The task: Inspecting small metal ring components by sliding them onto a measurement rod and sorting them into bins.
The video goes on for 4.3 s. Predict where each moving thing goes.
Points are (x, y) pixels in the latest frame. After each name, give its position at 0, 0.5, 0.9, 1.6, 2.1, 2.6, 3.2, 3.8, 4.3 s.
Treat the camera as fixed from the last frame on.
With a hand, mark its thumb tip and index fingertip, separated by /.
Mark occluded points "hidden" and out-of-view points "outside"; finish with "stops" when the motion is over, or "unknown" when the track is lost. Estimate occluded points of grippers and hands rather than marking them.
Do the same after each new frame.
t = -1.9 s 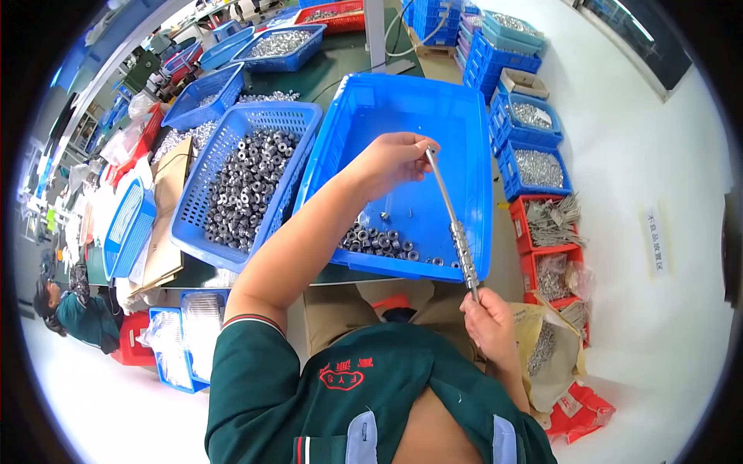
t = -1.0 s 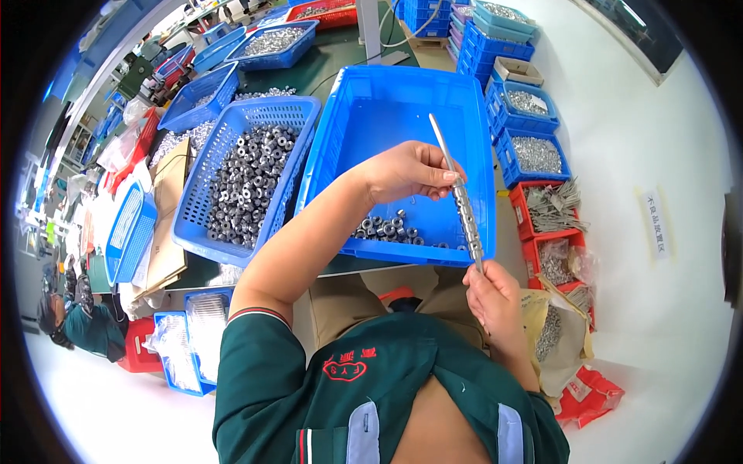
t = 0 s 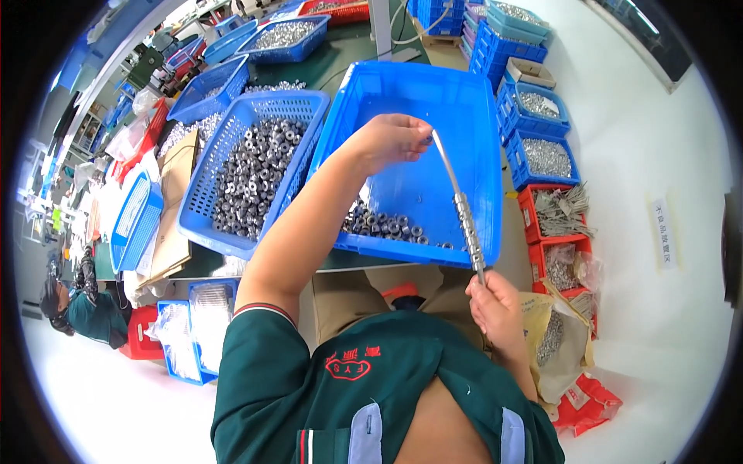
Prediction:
small metal ring: (428, 137) (425, 131) (453, 179) (467, 185) (466, 185) (469, 182) (452, 188) (445, 194) (442, 191)
left hand: (428, 125)/(430, 133) (424, 117)/(426, 119) (451, 161)/(462, 150) (402, 238)/(411, 218) (401, 193)/(405, 191) (394, 187)/(399, 182) (407, 109)/(415, 114) (419, 117)/(427, 127) (420, 116)/(429, 123)

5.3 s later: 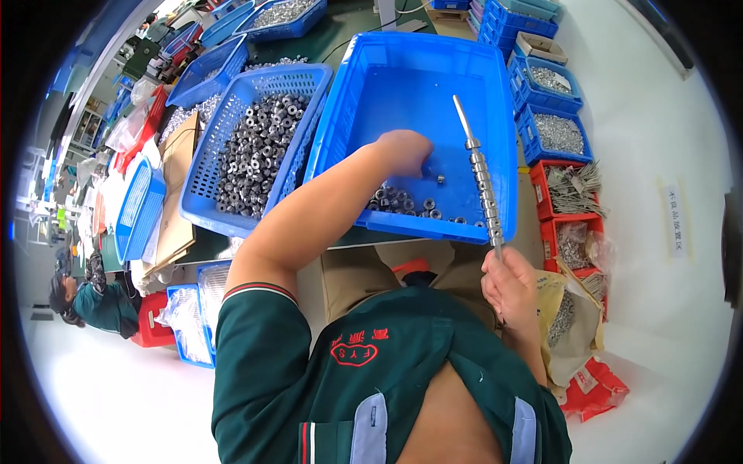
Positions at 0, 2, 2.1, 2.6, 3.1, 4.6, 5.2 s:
small metal ring: (472, 144) hidden (475, 153) (460, 159) (461, 156) hidden hidden
small metal ring: hidden hidden (473, 145) (458, 150) (458, 148) (475, 147) (472, 146)
small metal ring: hidden hidden hidden (433, 106) (444, 108) (473, 138) (469, 139)
left hand: (416, 174)/(419, 165) (445, 190)/(444, 176) (444, 183)/(444, 169) (428, 92)/(438, 96) (438, 95)/(447, 97) (416, 183)/(420, 175) (408, 164)/(414, 163)

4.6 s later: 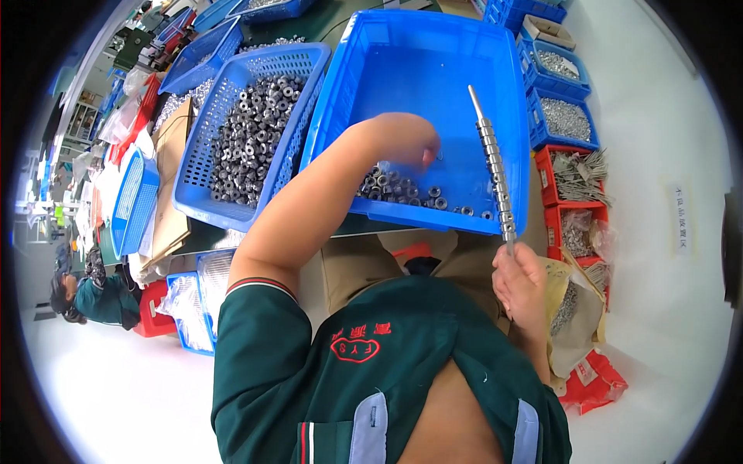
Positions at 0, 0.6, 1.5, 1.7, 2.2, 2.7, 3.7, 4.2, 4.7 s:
long steel measurement rod: (499, 188) (495, 187) (493, 189) (494, 190) (493, 192) (485, 191) (481, 185) (489, 181) (502, 189)
small metal ring: (483, 123) (479, 123) (475, 127) (477, 127) (474, 130) (463, 130) (461, 114) hidden hidden
small metal ring: hidden hidden hidden hidden (444, 103) (448, 92) (458, 103) (465, 105) (483, 116)
left hand: (421, 169)/(425, 160) (413, 148)/(418, 147) (426, 149)/(429, 139) (437, 178)/(450, 168) (450, 97)/(451, 107) (448, 79)/(454, 89) (457, 93)/(464, 99) (458, 91)/(467, 99) (433, 200)/(440, 190)
right hand: (503, 256)/(498, 262) (501, 257)/(496, 262) (499, 256)/(494, 264) (500, 256)/(495, 264) (498, 259)/(495, 266) (495, 261)/(492, 269) (488, 256)/(482, 268) (504, 251)/(496, 266) (509, 252)/(503, 265)

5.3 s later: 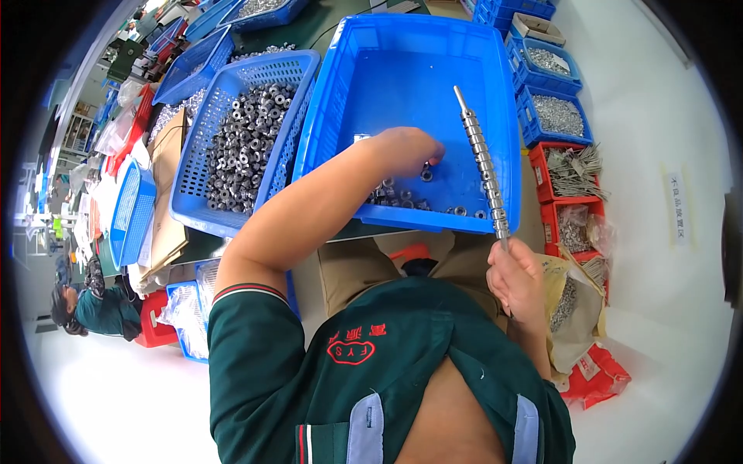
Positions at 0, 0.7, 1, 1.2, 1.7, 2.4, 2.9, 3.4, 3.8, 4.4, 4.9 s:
long steel measurement rod: (490, 187) (477, 190) (474, 186) (476, 187) (475, 185) (493, 190) (483, 190) (476, 191) (479, 182) (319, 119) (255, 183)
small metal ring: (468, 115) (447, 121) (445, 118) (447, 116) (449, 113) hidden hidden hidden hidden hidden hidden
small metal ring: hidden (430, 85) (434, 87) (435, 87) (444, 101) (468, 107) (455, 115) (444, 113) (447, 100) hidden hidden
left hand: (414, 165)/(431, 162) (429, 76)/(434, 84) (433, 75)/(441, 86) (433, 77)/(438, 84) (444, 95)/(448, 98) (425, 186)/(433, 172) (429, 83)/(434, 89) (431, 85)/(438, 87) (437, 82)/(448, 85) (332, 137)/(341, 117) (270, 181)/(266, 171)
right hand: (500, 252)/(495, 260) (491, 256)/(487, 264) (490, 256)/(485, 265) (491, 256)/(486, 265) (488, 256)/(482, 265) (504, 252)/(497, 265) (494, 259)/(490, 267) (490, 258)/(486, 267) (494, 251)/(488, 264) (332, 138)/(340, 149) (262, 186)/(268, 196)

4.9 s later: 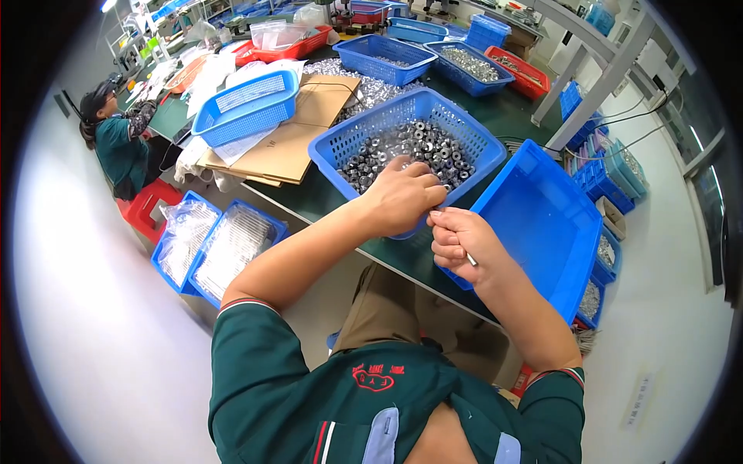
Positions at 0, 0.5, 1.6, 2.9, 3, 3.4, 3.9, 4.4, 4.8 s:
long steel measurement rod: (425, 203) (426, 219) (580, 324) (578, 321) (578, 320) (579, 323) (580, 322) (578, 323) (576, 330)
left hand: (430, 210)/(434, 201) (394, 187)/(397, 181) (489, 280)/(500, 285) (496, 294)/(503, 300) (500, 283)/(509, 287) (516, 332)/(520, 336) (519, 325)/(528, 330) (511, 301)/(521, 307) (514, 322)/(518, 324)
right hand: (436, 212)/(436, 222) (438, 234)/(439, 246) (551, 378)/(542, 379) (556, 359)/(547, 362) (556, 358)/(548, 362) (554, 362)/(547, 366) (556, 359)/(550, 363) (554, 361)/(547, 366) (551, 366)/(545, 370)

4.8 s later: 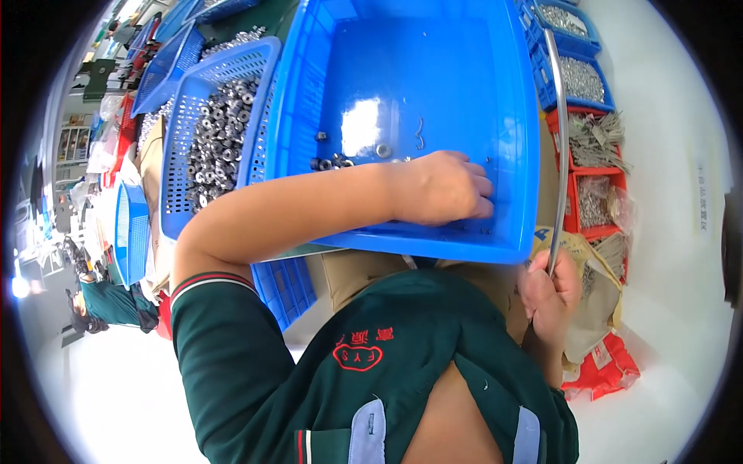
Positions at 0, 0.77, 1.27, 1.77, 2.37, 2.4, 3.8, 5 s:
long steel measurement rod: (563, 186) (513, 187) (485, 194) (500, 171) (495, 183) (495, 183) (462, 198) hidden
small metal ring: hidden (431, 65) (422, 56) (505, 204) (503, 229) (503, 229) (482, 246) hidden
small metal ring: hidden hidden hidden hidden hidden hidden (381, 63) (360, 32)
left hand: (462, 213)/(471, 210) (422, 56)/(440, 53) (408, 41)/(427, 44) (471, 159)/(489, 138) (402, 146)/(418, 143) (402, 144)/(418, 140) (370, 52)/(389, 54) (336, 26)/(375, 21)
right hand: (537, 270)/(534, 273) (506, 276)/(506, 280) (500, 281)/(495, 289) (497, 247)/(488, 252) (498, 260)/(493, 269) (498, 260)/(492, 268) (480, 281)/(478, 290) unknown

